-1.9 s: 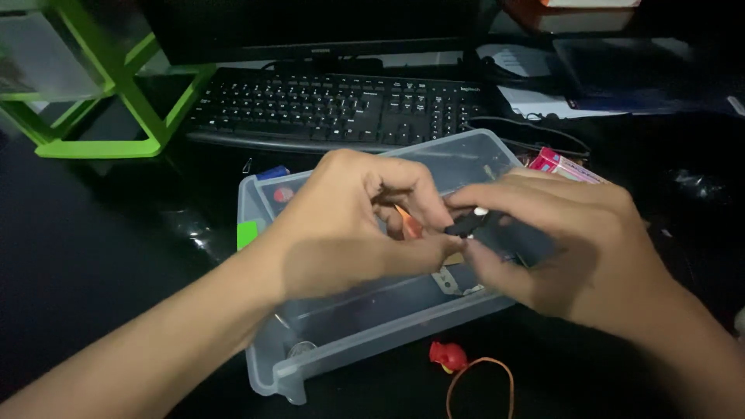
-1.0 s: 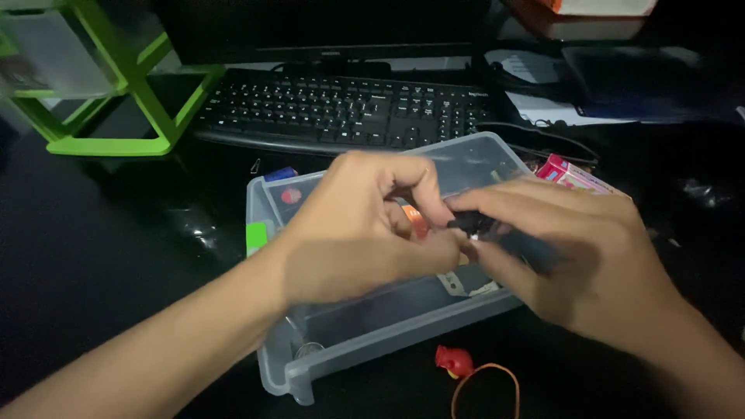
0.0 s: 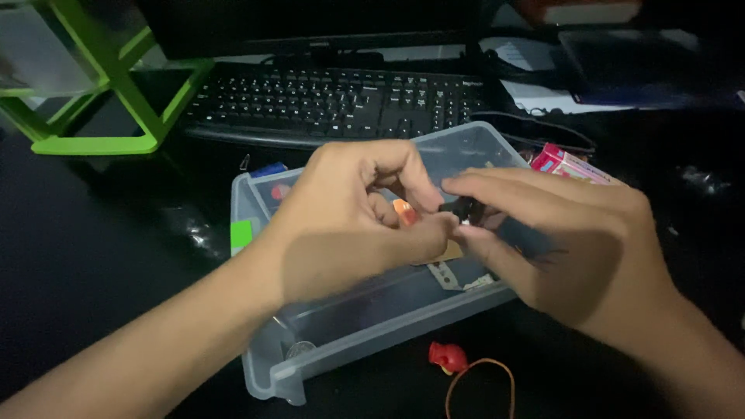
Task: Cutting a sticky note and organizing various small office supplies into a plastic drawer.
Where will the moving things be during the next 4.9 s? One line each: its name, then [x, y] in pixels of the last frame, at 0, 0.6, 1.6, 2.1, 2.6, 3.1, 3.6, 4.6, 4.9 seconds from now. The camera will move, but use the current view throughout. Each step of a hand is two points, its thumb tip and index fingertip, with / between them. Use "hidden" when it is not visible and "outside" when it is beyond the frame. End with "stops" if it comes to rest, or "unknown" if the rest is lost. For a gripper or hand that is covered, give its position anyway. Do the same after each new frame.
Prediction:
small black and white figurine: [461, 211] [467, 228] [443, 216] [464, 209] [467, 213] [461, 197] [459, 201] [467, 199] [473, 218]
left hand: [445, 239]/[428, 223] [448, 257]/[433, 233] [438, 236]/[429, 227] [444, 232]/[450, 210] [443, 244]/[454, 217] [445, 237]/[424, 218] [448, 229]/[421, 215] [455, 219]/[432, 207] [454, 239]/[439, 227]
right hand: [463, 238]/[462, 182] [489, 229]/[476, 204] [480, 218]/[460, 186] [462, 238]/[468, 186] [486, 221]/[471, 200] [485, 215]/[484, 170] [479, 218]/[482, 183] [493, 211]/[500, 189] [503, 223]/[487, 187]

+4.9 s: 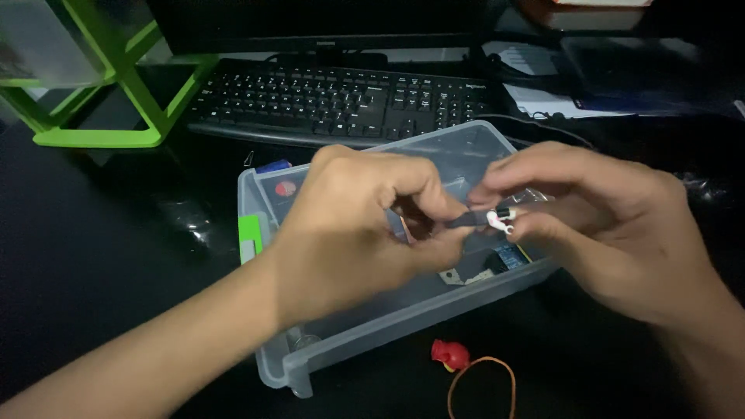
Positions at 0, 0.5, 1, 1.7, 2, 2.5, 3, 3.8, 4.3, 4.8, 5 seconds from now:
small black and white figurine: [484, 218] [491, 232] [496, 228] [487, 212] [483, 209] [423, 250] [420, 275] stops
red toy bear: [449, 354] [449, 354] [449, 354] [449, 354] [449, 354] [449, 354] [462, 384] [478, 194] stops
left hand: [464, 238]/[449, 226] [477, 254]/[467, 247] [477, 244]/[471, 235] [478, 236]/[469, 225] [478, 232]/[468, 222] [407, 260]/[426, 247] [430, 245]/[454, 217] [469, 219]/[460, 198] [476, 219]/[460, 226] [475, 222]/[456, 232] [471, 218]/[470, 179]
right hand: [512, 224]/[497, 188] [508, 239]/[494, 218] [533, 235]/[502, 211] [495, 229]/[480, 204] [494, 219]/[484, 198] [498, 326]/[490, 316] [490, 408]/[459, 372] [504, 197]/[485, 175] [501, 214]/[488, 177] [497, 212]/[491, 178] [496, 208]/[486, 173]

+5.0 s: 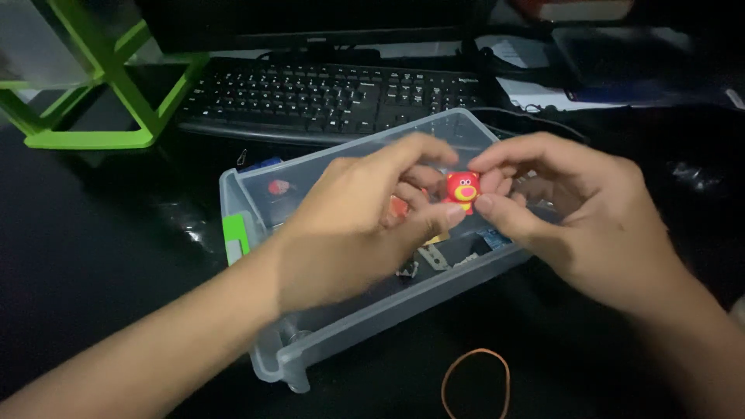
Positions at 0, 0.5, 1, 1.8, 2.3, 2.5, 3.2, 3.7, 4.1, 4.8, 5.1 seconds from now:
red toy bear: [462, 191] [458, 196] [454, 206] [461, 259] stops
metal wire eyelash curler: [525, 183] [525, 183] [525, 183] [525, 183] [525, 183] [525, 183] [525, 183] [532, 183] [549, 168] [450, 210] [434, 205]
left hand: [459, 215]/[458, 176] [455, 207]/[457, 179] [449, 221]/[460, 180] [447, 220]/[459, 185] [443, 234]/[451, 208] [443, 235]/[449, 214] [442, 237]/[447, 219] [440, 245]/[446, 224] [438, 240]/[445, 208] [453, 236]/[444, 197] [439, 233]/[434, 194]
right hand: [485, 204]/[474, 171] [477, 210]/[472, 175] [479, 214]/[475, 176] [479, 217]/[473, 180] [597, 115]/[599, 90] [608, 138]/[623, 112] [579, 194]/[599, 162] [556, 192]/[575, 184] [585, 158]/[582, 165] [493, 183]/[489, 193] [466, 226]/[474, 192]

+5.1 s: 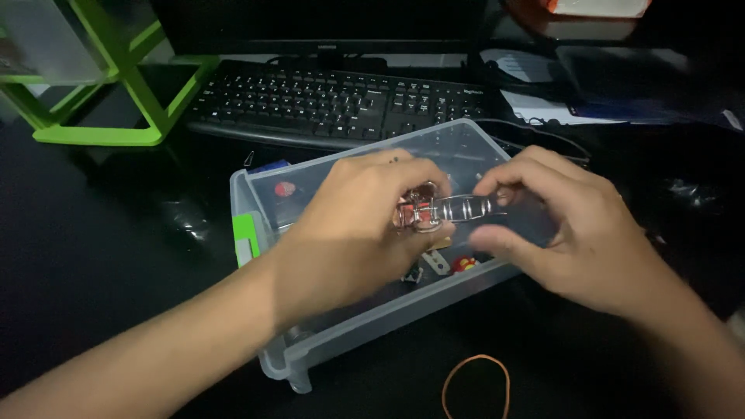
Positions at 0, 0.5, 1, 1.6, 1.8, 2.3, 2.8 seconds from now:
metal wire eyelash curler: [452, 209] [466, 212] [468, 207] [470, 209] [466, 209] [471, 189] [473, 192]
left hand: [450, 237]/[447, 200] [444, 249]/[446, 202] [440, 230]/[437, 216] [438, 237]/[433, 219] [437, 232]/[444, 201] [438, 186]/[447, 171] [462, 204]/[463, 178]
right hand: [475, 232]/[484, 199] [490, 219]/[496, 193] [492, 219]/[490, 169] [490, 232]/[487, 165] [498, 214]/[502, 191] [504, 209]/[504, 161] [502, 208]/[508, 173]

